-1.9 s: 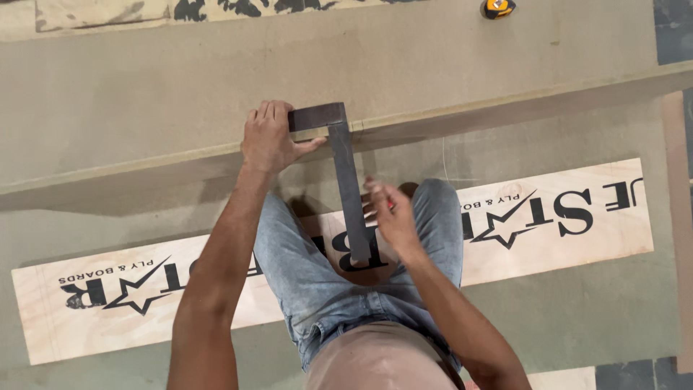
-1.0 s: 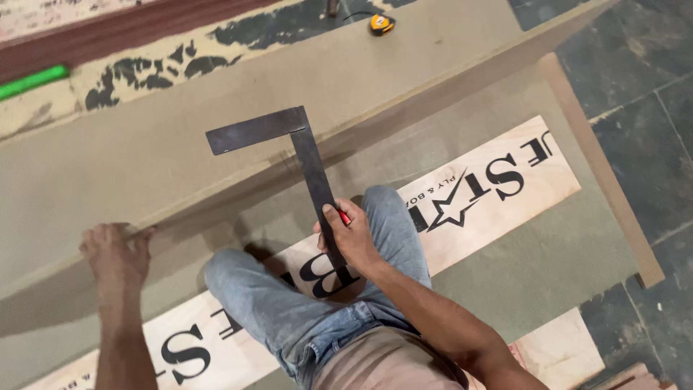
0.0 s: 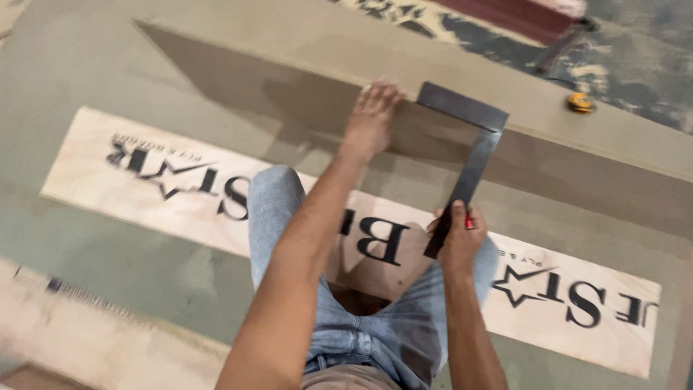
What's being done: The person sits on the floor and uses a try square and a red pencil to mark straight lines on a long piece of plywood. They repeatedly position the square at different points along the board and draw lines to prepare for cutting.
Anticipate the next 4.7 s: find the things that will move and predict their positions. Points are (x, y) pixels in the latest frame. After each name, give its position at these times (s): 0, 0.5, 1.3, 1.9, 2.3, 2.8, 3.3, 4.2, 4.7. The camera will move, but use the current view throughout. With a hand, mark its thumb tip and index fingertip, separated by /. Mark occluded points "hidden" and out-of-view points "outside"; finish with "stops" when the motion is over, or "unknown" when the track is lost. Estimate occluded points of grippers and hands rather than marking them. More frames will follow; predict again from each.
dark metal try square: (482, 152) (399, 103) (216, 46) (232, 18) (179, 5) (167, 42) (167, 51) stops
red pencil: (470, 222) (382, 178) (207, 119) (243, 84) (190, 71) (167, 103) (168, 105) (167, 57) (160, 42)
long grey-brown plywood board: (509, 163) (433, 143) (292, 90) (297, 63) (264, 36) outside stops
left hand: (377, 120)/(401, 86) (345, 108)/(355, 79) (160, 60)/(165, 28) (165, 60)/(163, 25) (150, 40)/(143, 21) (143, 32)/outside (140, 34)/(158, 1) (149, 22)/(164, 6) (146, 20)/(161, 4)
right hand: (454, 198)/(447, 205) (377, 155)/(370, 160) (201, 95)/(198, 104) (227, 64)/(231, 76) (175, 57)/(177, 71) (161, 84)/(158, 91) (159, 92)/(164, 97) (168, 60)/(169, 44) (161, 48)/(159, 30)

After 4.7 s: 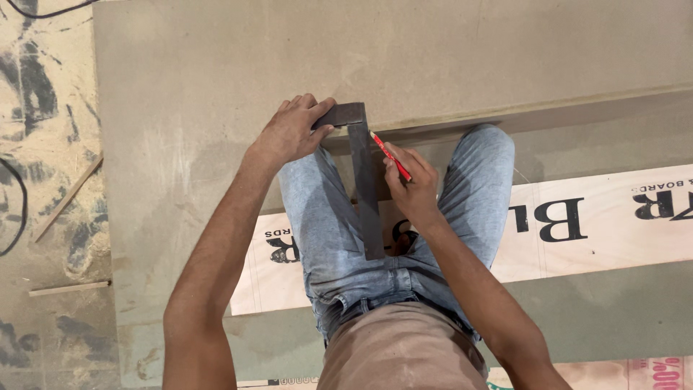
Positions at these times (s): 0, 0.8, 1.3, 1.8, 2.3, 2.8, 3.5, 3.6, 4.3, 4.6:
left hand: (331, 130)/(330, 103) (330, 132)/(331, 103) (331, 130)/(330, 102) (331, 131)/(329, 102) (330, 132)/(330, 104) (321, 132)/(316, 104) (323, 133)/(320, 103) stops
right hand: (391, 161)/(387, 144) (391, 149)/(382, 131) (391, 152)/(382, 134) (387, 156)/(382, 136) (387, 158)/(381, 136) (395, 174)/(389, 152) (385, 166)/(378, 144) stops

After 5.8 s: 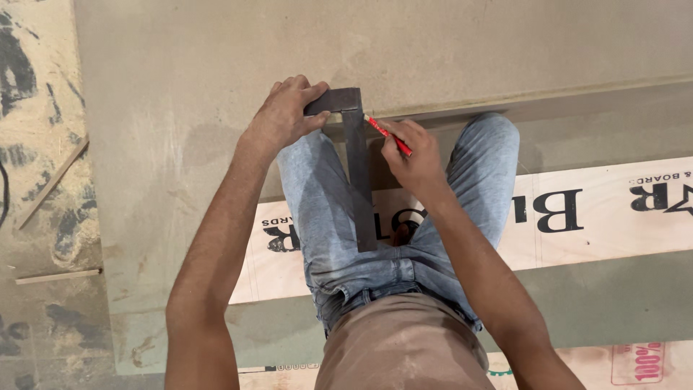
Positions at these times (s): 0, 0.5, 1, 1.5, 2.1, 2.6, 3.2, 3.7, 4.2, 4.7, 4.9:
dark metal try square: (355, 138) (355, 137) (356, 138) (355, 139) (353, 138) (388, 118) (559, 102) (386, 126) (353, 138) stops
red pencil: (388, 134) (386, 143) (381, 148) (383, 142) (388, 163) (375, 167) (518, 156) (476, 159) (438, 162) (404, 165) (402, 164)
long grey-brown plywood board: (585, 99) (585, 99) (585, 99) (585, 99) (585, 99) (585, 99) (548, 94) (570, 99) (581, 102) stops
left hand: (324, 119)/(323, 85) (324, 119)/(322, 86) (323, 117)/(323, 85) (324, 120)/(321, 88) (323, 121)/(321, 88) (353, 89)/(350, 55) (383, 129)/(372, 104) (327, 131)/(314, 113) (327, 120)/(324, 85) stops
right hand: (390, 139)/(380, 120) (388, 148)/(381, 126) (382, 154)/(375, 133) (381, 147)/(376, 124) (391, 169)/(386, 147) (380, 173)/(372, 176) (517, 162)/(501, 161) (395, 165)/(383, 177) (364, 176)/(357, 192) (403, 165)/(398, 144) (406, 164)/(400, 145)

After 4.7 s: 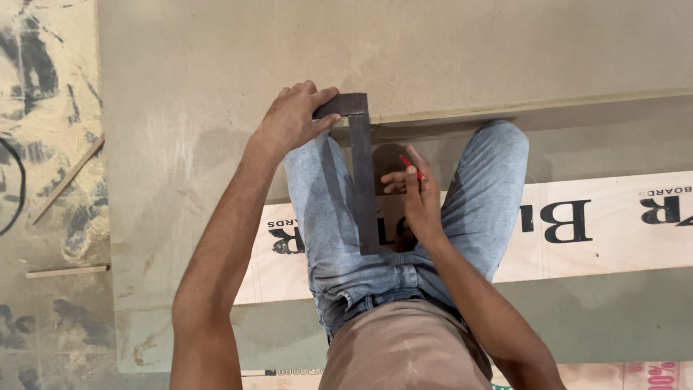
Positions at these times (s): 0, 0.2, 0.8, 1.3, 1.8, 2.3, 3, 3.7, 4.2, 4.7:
dark metal try square: (361, 142) (361, 143) (360, 143) (361, 143) (361, 143) (363, 144) (361, 142) (360, 143) (352, 143) (485, 121)
red pencil: (412, 168) (410, 167) (398, 146) (395, 144) (388, 148) (389, 161) (386, 150) (400, 162) (445, 168) (493, 175)
long grey-brown plywood board: (585, 107) (585, 107) (585, 107) (585, 107) (585, 107) (585, 107) (585, 107) (585, 107) (585, 107) (610, 102)
left hand: (336, 119)/(332, 92) (336, 121)/(334, 93) (337, 121)/(334, 92) (335, 121)/(334, 93) (335, 121)/(334, 92) (336, 122)/(334, 93) (335, 121)/(334, 92) (335, 122)/(330, 95) (337, 123)/(323, 84) (422, 130)/(422, 99)
right hand: (410, 168)/(406, 148) (413, 167)/(408, 148) (398, 151)/(396, 132) (396, 149)/(392, 130) (385, 155)/(383, 134) (388, 166)/(384, 144) (384, 157)/(382, 134) (399, 173)/(397, 149) (361, 186)/(349, 196) (458, 180)/(463, 183)

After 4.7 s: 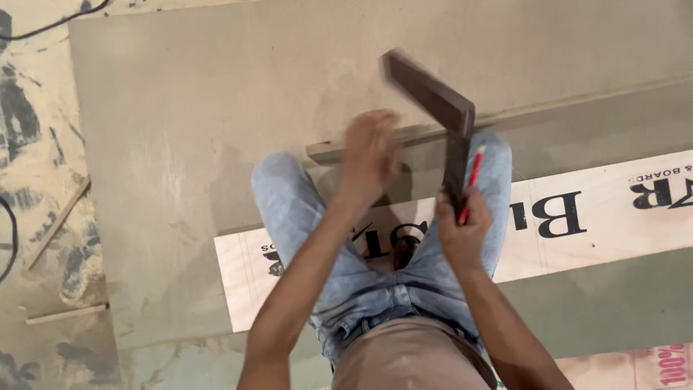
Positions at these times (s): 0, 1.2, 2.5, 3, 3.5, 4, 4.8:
dark metal try square: (458, 132) (578, 207) (178, 311) outside (193, 246) (203, 249) (202, 256)
red pencil: (472, 184) (585, 273) (143, 273) outside (179, 189) (188, 223) (175, 234)
long grey-brown plywood board: (574, 108) (678, 89) (399, 196) (369, 182) (369, 165) (337, 195) (337, 195)
left hand: (398, 146)/(394, 116) (432, 153)/(439, 113) (299, 208)/(311, 218) (265, 227)/(287, 238) (235, 241)/(268, 277) (244, 239)/(264, 253) (245, 245)/(255, 260)
right hand: (438, 192)/(444, 195) (566, 243)/(565, 253) (162, 265)/(164, 263) outside (192, 209)/(201, 194) (195, 199)/(199, 222) (172, 219)/(167, 239)

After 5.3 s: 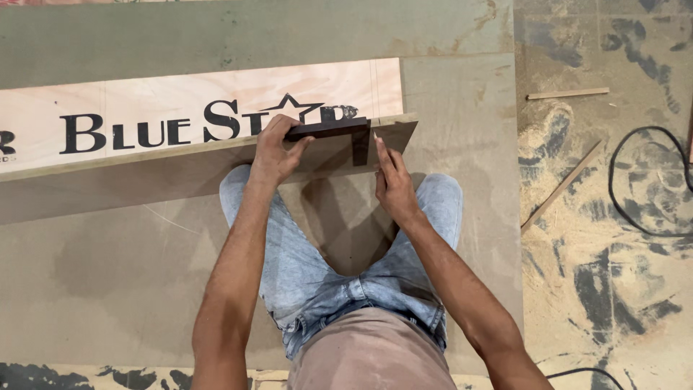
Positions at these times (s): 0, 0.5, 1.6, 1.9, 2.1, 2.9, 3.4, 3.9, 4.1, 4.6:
red pencil: (381, 147) (378, 148) (376, 159) (377, 166) (378, 153) (395, 156) (392, 150) (387, 149) (394, 154) (388, 150)
right hand: (381, 170)/(379, 138) (378, 170)/(376, 141) (377, 177)/(374, 149) (380, 185)/(373, 156) (384, 176)/(377, 146) (398, 172)/(397, 141) (394, 170)/(391, 137) (386, 168)/(384, 140) (390, 171)/(392, 140) (386, 166)/(387, 135)

